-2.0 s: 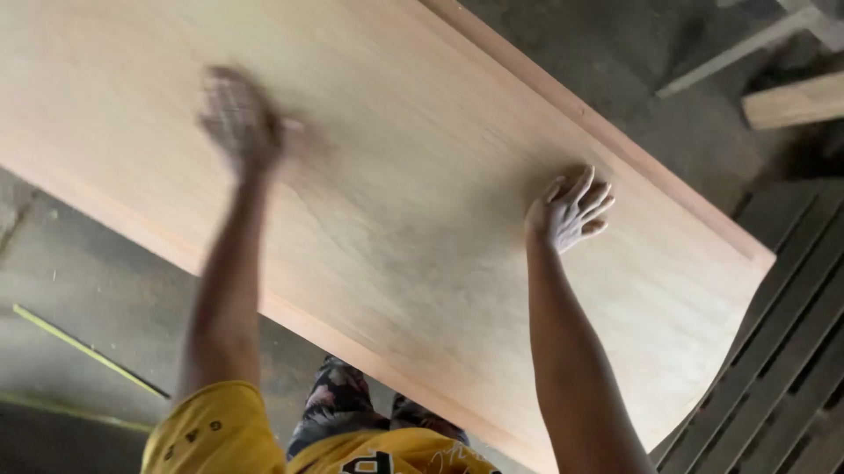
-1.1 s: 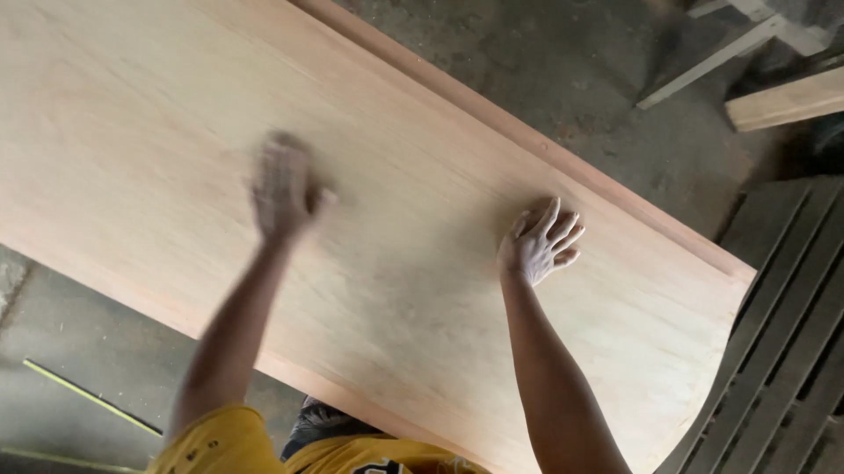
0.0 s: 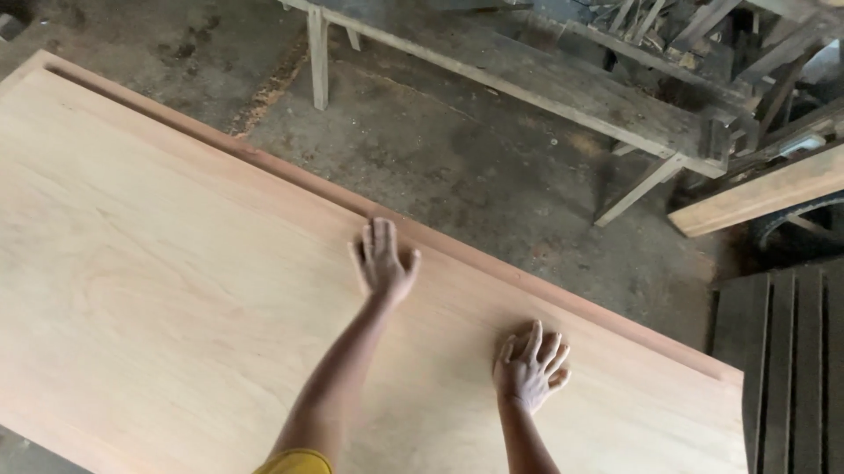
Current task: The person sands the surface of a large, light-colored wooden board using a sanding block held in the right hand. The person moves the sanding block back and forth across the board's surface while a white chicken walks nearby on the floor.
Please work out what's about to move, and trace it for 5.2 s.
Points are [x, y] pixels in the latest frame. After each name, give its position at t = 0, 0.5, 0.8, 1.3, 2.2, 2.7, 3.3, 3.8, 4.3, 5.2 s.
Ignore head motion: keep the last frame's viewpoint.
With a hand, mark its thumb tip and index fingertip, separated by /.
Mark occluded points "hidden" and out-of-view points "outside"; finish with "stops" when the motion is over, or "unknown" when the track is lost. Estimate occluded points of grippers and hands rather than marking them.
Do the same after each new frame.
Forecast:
folded brown sandpaper: [385, 238] [404, 265] [447, 287] [479, 288] [426, 251] [518, 303] [629, 351] [650, 351] [657, 374] [522, 350]
left hand: [418, 249]/[388, 220] [426, 283]/[417, 250] [471, 336]/[468, 286] [497, 331]/[502, 286] [458, 281]/[439, 244] [393, 338]/[365, 304] [284, 354]/[248, 347] [283, 358]/[251, 349] [281, 353]/[246, 345] [291, 355]/[247, 347]
right hand: [513, 341]/[540, 323] [511, 341]/[537, 324] [510, 337]/[537, 322] [507, 340]/[536, 325] [519, 343]/[538, 326] [498, 332]/[503, 317] [620, 347]/[646, 335] [638, 342]/[651, 324] [655, 370]/[657, 354] [512, 367]/[519, 334]

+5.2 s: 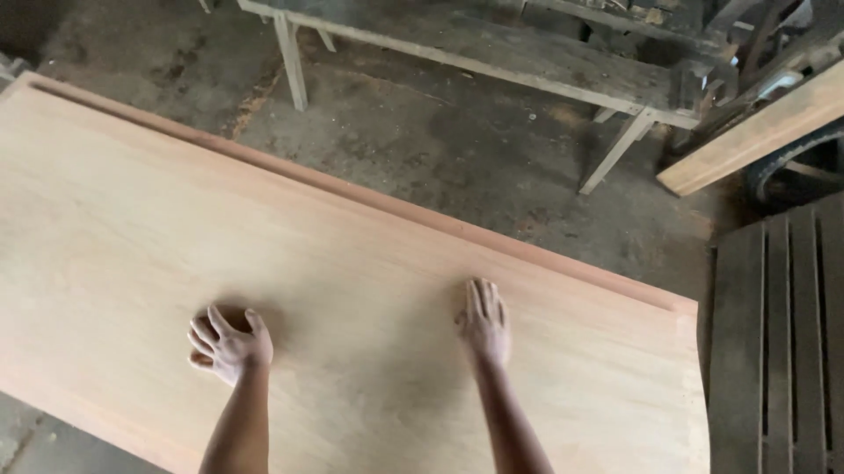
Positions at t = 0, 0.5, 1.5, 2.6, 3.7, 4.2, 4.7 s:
folded brown sandpaper: [477, 300] [469, 289] [514, 313] [543, 337] [585, 323] [525, 339] [417, 327]
right hand: [470, 318]/[473, 285] [448, 296]/[475, 270] [491, 308]/[526, 290] [516, 333]/[549, 314] [560, 307]/[604, 303] [503, 340]/[529, 314] [397, 344]/[405, 306]

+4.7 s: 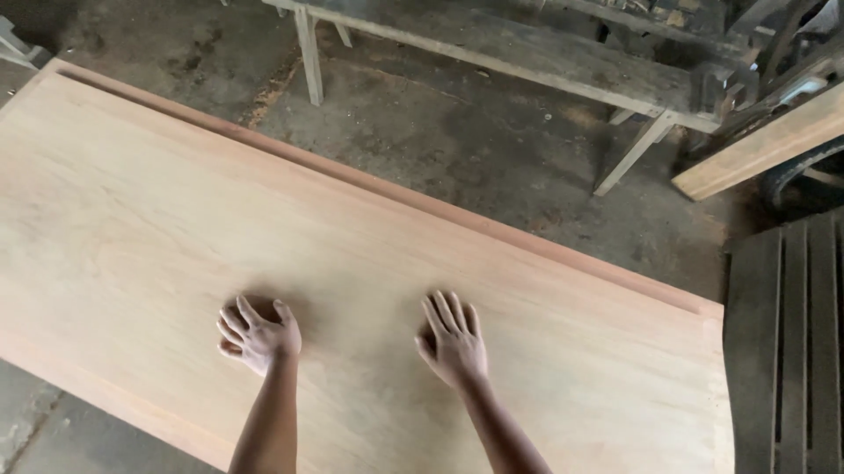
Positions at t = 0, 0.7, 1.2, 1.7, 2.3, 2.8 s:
folded brown sandpaper: [443, 320] [490, 339] [431, 314] [426, 320] [579, 410] [512, 325]
left hand: [278, 305]/[238, 299] [277, 306]/[240, 299] [279, 305]/[242, 294] [359, 314]/[336, 280] [610, 452]/[605, 395] [531, 338]/[521, 309]
right hand: [423, 336]/[431, 299] [469, 355]/[476, 335] [417, 319]/[435, 292] [694, 428]/[720, 432] [733, 440]/[729, 444] [735, 432]/[721, 442]

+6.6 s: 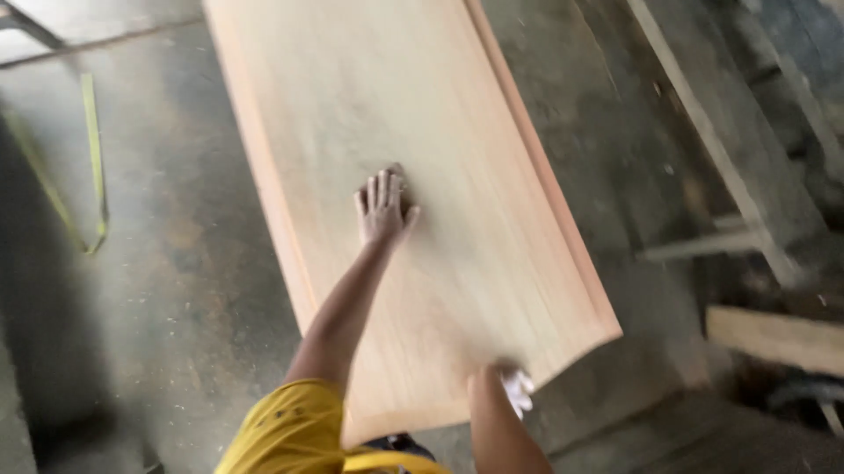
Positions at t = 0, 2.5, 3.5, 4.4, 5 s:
folded brown sandpaper: [393, 188] [364, 313] [352, 280] [376, 337] [382, 322]
left hand: [415, 213]/[393, 179] [387, 336]/[366, 295] [377, 307]/[352, 267] [399, 368]/[380, 325] [404, 346]/[391, 302]
right hand: [497, 414]/[515, 415] [496, 400]/[508, 399] [577, 359]/[594, 371] [569, 347]/[566, 352] [559, 349]/[557, 354]

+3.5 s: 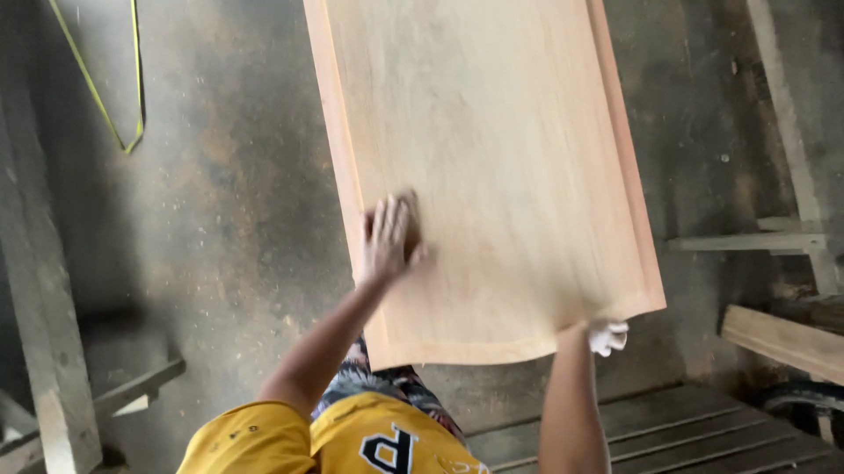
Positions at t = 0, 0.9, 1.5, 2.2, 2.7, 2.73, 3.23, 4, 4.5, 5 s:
folded brown sandpaper: [402, 220] [422, 278] [428, 265] [417, 283] [406, 261] [405, 241] [397, 313] [414, 299] [479, 305] [480, 303]
left hand: [422, 251]/[405, 206] [440, 313]/[428, 268] [446, 293]/[441, 247] [431, 337]/[429, 284] [415, 302]/[417, 251] [422, 285]/[415, 231] [427, 365]/[403, 309] [457, 342]/[429, 288] [502, 366]/[496, 295] [396, 191]/[377, 166]
right hand: [613, 332]/[627, 347] [610, 319]/[603, 324] [601, 319]/[596, 324] [605, 317]/[604, 324] [604, 314]/[602, 319] [604, 314]/[603, 319] [606, 316]/[603, 320] [604, 314]/[602, 319] [602, 313]/[608, 321] [452, 301]/[465, 270]

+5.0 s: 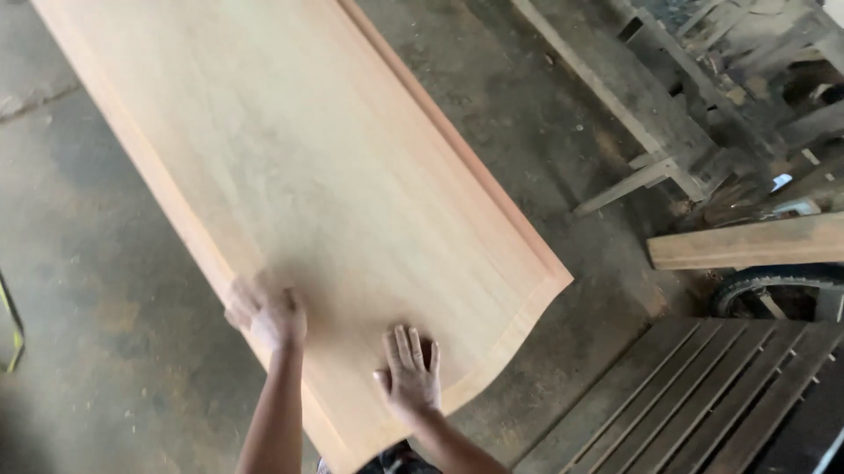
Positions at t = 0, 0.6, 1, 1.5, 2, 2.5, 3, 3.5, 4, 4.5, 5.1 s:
folded brown sandpaper: [415, 353] [427, 360] [394, 299] [430, 307] [426, 273] [477, 243] [492, 211] [494, 225] [495, 231] [484, 244] [472, 201]
left hand: [293, 285]/[265, 271] [290, 287]/[259, 276] [290, 281]/[258, 268] [312, 290]/[282, 281] [339, 299]/[311, 288] [335, 301]/[307, 289] [334, 303]/[306, 290] [337, 300]/[307, 287] [337, 302]/[307, 288] [338, 302]/[306, 289] [327, 272]/[292, 285]
right hand: [389, 364]/[388, 330] [386, 371]/[393, 334] [364, 324]/[370, 294] [399, 325]/[409, 294] [397, 299]/[405, 267] [448, 270]/[453, 239] [464, 228]/[471, 198] [466, 239]/[470, 212] [470, 244]/[469, 219] [458, 260]/[454, 233] [449, 219]/[444, 195]

